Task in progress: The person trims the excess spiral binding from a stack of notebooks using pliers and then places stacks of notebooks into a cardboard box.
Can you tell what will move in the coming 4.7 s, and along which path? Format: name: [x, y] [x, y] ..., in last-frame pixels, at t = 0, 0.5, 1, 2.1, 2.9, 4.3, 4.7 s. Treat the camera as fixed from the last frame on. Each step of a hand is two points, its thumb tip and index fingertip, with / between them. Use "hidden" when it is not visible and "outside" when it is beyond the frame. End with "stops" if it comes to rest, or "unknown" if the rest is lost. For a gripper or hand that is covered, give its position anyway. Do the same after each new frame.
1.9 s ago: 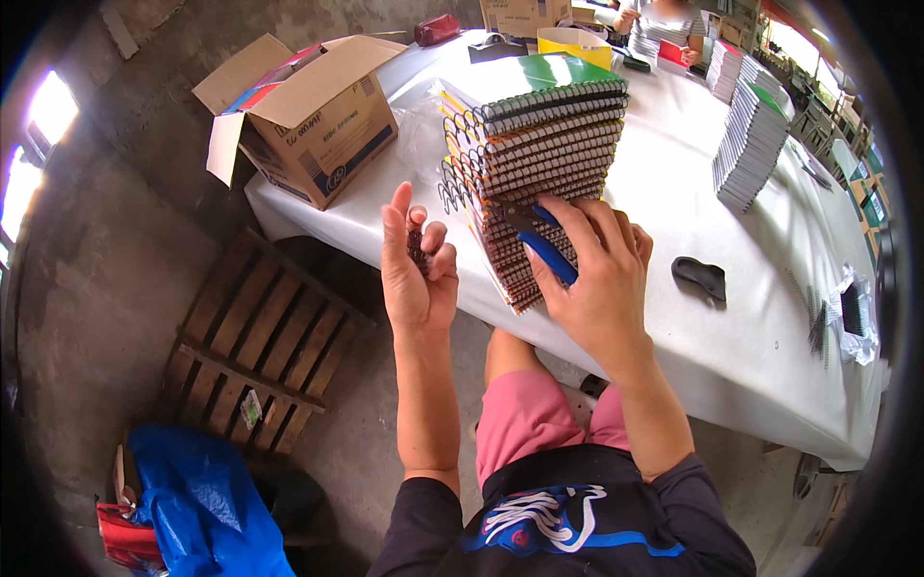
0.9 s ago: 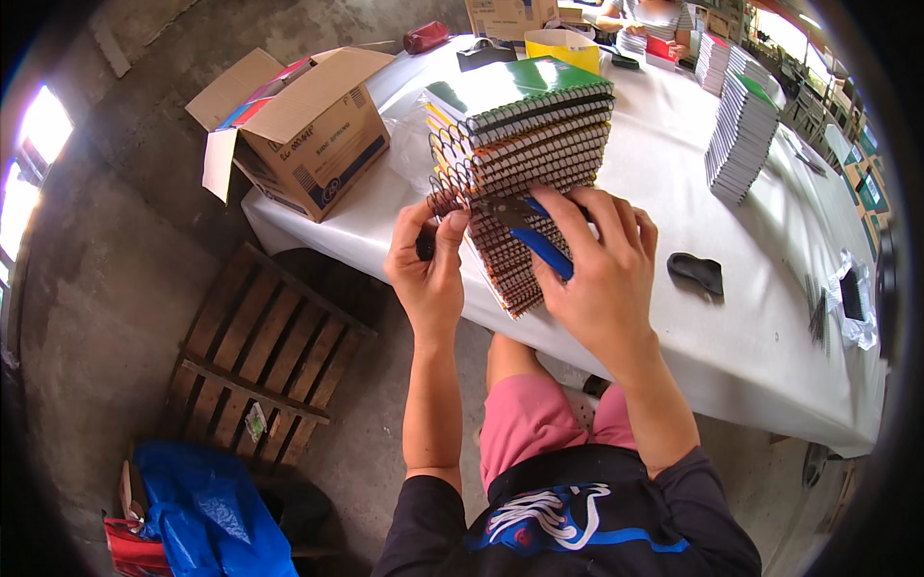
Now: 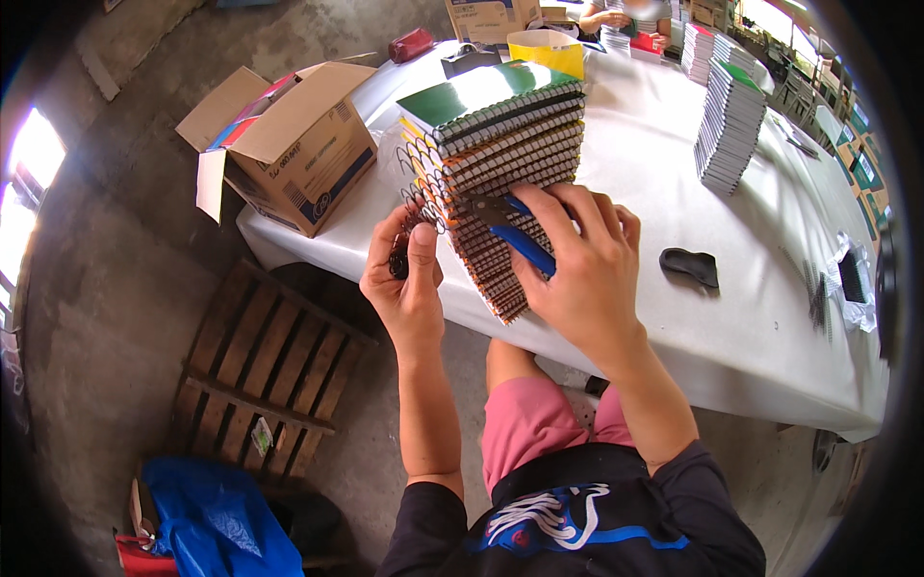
blue-handled cutting pliers: [510, 226] [506, 225] [677, 264] [514, 224] [523, 207] [508, 188] [517, 197]
bunch of black spiral wire offcuts: [401, 258] [403, 248] [469, 162] hidden hidden hidden hidden
left hand: [421, 226]/[415, 205] [409, 226]/[407, 207] [457, 150]/[453, 146] [423, 213]/[403, 173] [425, 209]/[415, 183] [418, 151]/[429, 166] [418, 158]/[421, 168]
right hand: [517, 253]/[522, 197] [507, 250]/[515, 205] [652, 276]/[668, 247] [517, 246]/[521, 187] [535, 235]/[533, 172] [517, 215]/[519, 156] [528, 218]/[525, 163]

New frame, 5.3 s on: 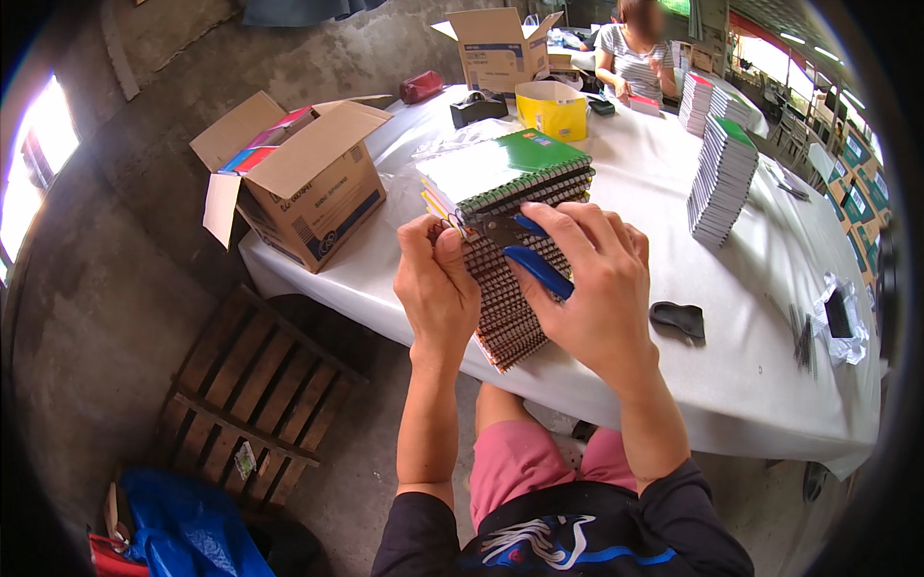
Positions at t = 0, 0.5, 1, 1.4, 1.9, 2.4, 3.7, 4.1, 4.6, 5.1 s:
blue-handled cutting pliers: [521, 245] [534, 252] [696, 300] [701, 305] [551, 272] [518, 260] [515, 287] [512, 283] [517, 295] [507, 294]
left hand: [450, 228]/[438, 230] [415, 228]/[421, 228] [453, 198]/[454, 208] [473, 186]/[472, 192] [428, 217]/[456, 173] [451, 207]/[472, 183] unknown
right hand: [527, 269]/[534, 211] [529, 265]/[533, 224] [672, 308]/[687, 278] [686, 323]/[705, 276] [543, 298]/[536, 246] [514, 282]/[500, 235] [518, 293]/[508, 273] [511, 298]/[510, 249] [512, 308]/[520, 257] [505, 310]/[502, 261]

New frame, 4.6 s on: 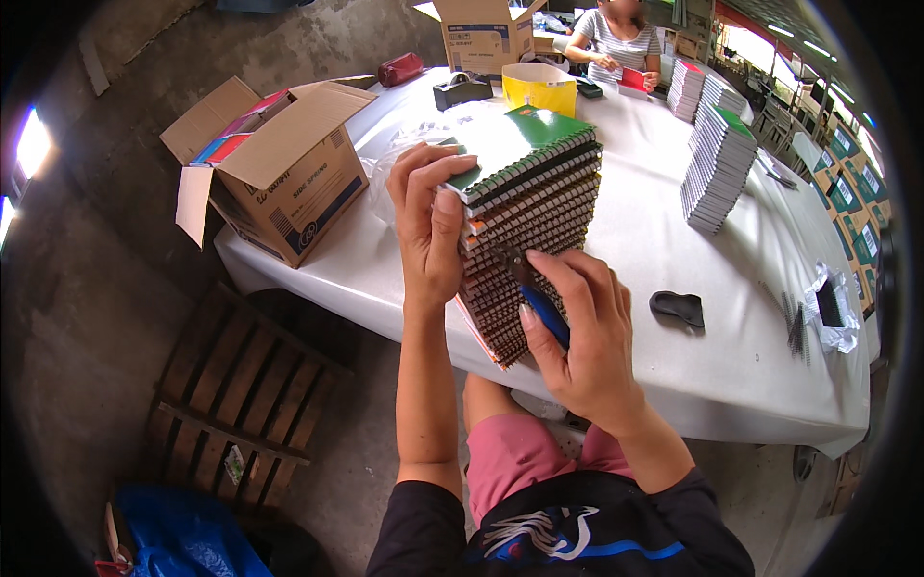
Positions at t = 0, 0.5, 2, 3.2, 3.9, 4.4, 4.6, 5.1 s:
blue-handled cutting pliers: [537, 296] [523, 294] [515, 304] [532, 329] [515, 324] [512, 324] [517, 348] [510, 333]
left hand: [452, 193]/[470, 165] [451, 188]/[470, 160] [453, 187]/[472, 158] [449, 184]/[470, 158] [445, 180]/[469, 151] [444, 173]/[459, 147] stops
right hand: [531, 310]/[541, 254] [520, 311]/[518, 258] [507, 319]/[513, 270] [522, 339]/[528, 297] [518, 339]/[514, 307] [508, 336]/[511, 301] [518, 338]/[503, 328] [504, 345]/[509, 309]

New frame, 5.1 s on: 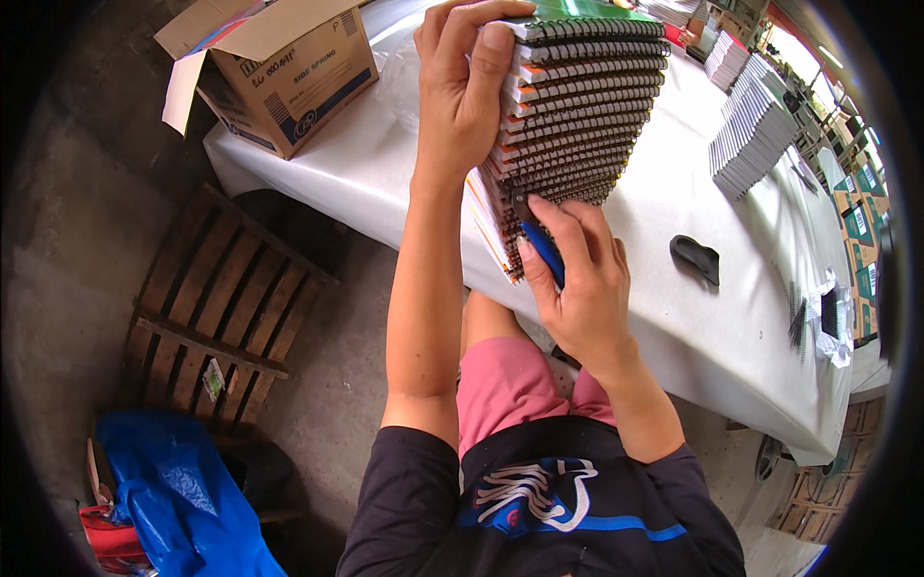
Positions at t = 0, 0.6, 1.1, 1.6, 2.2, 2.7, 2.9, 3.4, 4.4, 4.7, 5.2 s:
blue-handled cutting pliers: [537, 235] [542, 243] [541, 245] [541, 248] [537, 260] [541, 264] [536, 264] [542, 267] [538, 267] [541, 263] [532, 269]
left hand: [498, 27]/[513, 13] [496, 25]/[511, 12] [498, 31]/[517, 16] [491, 24]/[509, 12] [490, 25]/[509, 12] [489, 22]/[512, 5] [489, 20]/[512, 5] [484, 17]/[510, 4] [478, 15]/outside [476, 13]/outside [463, 12]/outside
right hand: [527, 249]/[539, 206] [532, 255]/[544, 210] [535, 261]/[534, 228] [532, 259]/[536, 220] [529, 266]/[538, 229] [531, 273]/[544, 232] [525, 267]/[536, 230] [529, 275]/[541, 235] [524, 274]/[537, 237] [529, 271]/[533, 238] [521, 277]/[523, 246]

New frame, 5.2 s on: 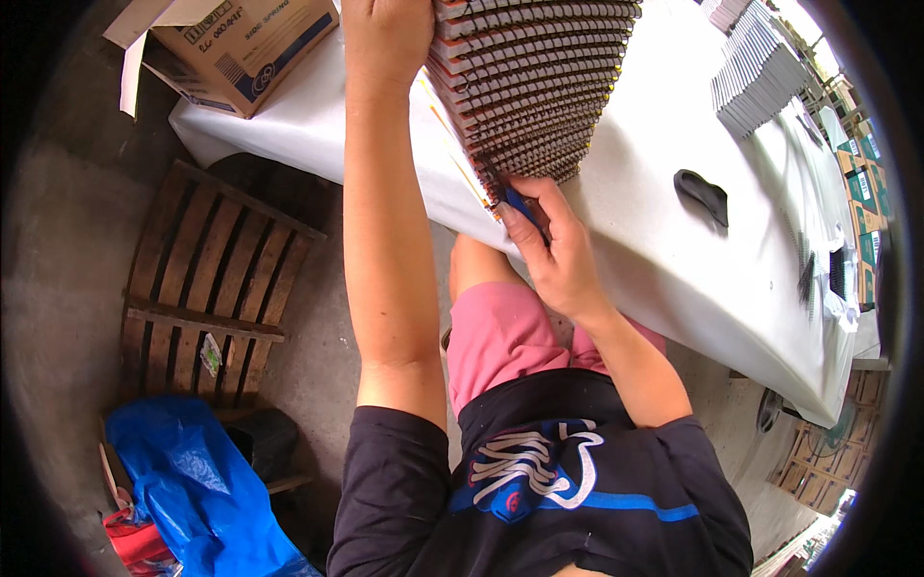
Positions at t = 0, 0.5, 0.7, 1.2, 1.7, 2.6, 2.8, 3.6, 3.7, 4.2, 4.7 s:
blue-handled cutting pliers: [517, 203] [526, 204] [521, 200] [529, 221] [518, 213] [525, 222] [523, 228] [520, 249] [526, 229] stops
right hand: [505, 213]/[505, 177] [508, 213]/[516, 173] [508, 210]/[509, 169] [517, 225]/[526, 188] [507, 224]/[515, 181] [509, 229]/[520, 188] [503, 234]/[514, 197] [513, 234]/[503, 213] [515, 235]/[515, 208] [510, 239]/[517, 201] [514, 243]/[527, 202]

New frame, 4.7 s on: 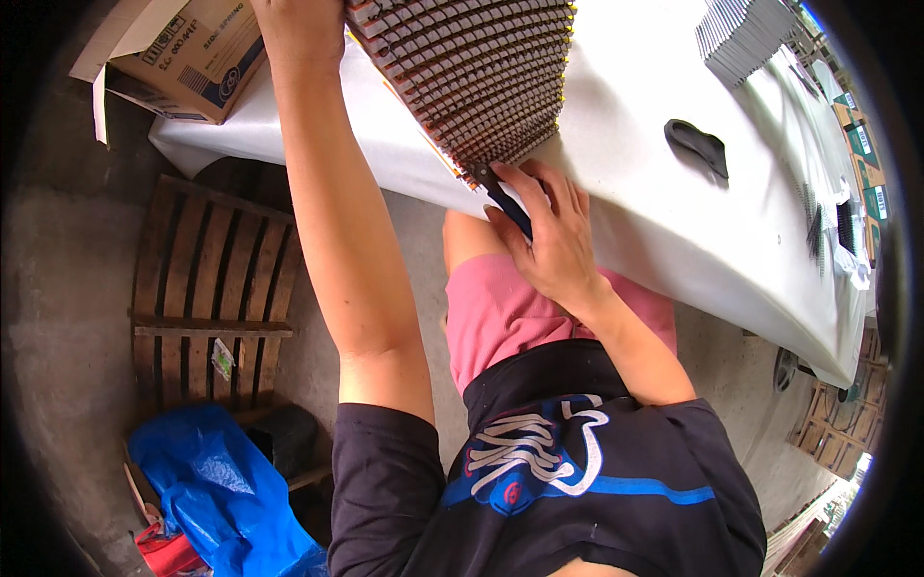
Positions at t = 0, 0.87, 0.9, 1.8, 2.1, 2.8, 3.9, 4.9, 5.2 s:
blue-handled cutting pliers: [505, 202] [499, 217] [502, 212] [504, 216] [502, 213] [510, 215] [502, 218] [512, 221] [502, 220]
right hand: [492, 214]/[500, 169] [486, 225]/[494, 182] [490, 223]/[497, 180] [494, 225]/[503, 185] [484, 224]/[490, 189] [497, 224]/[505, 185] [497, 226]/[503, 194] [508, 235]/[511, 201] [502, 235]/[503, 206]

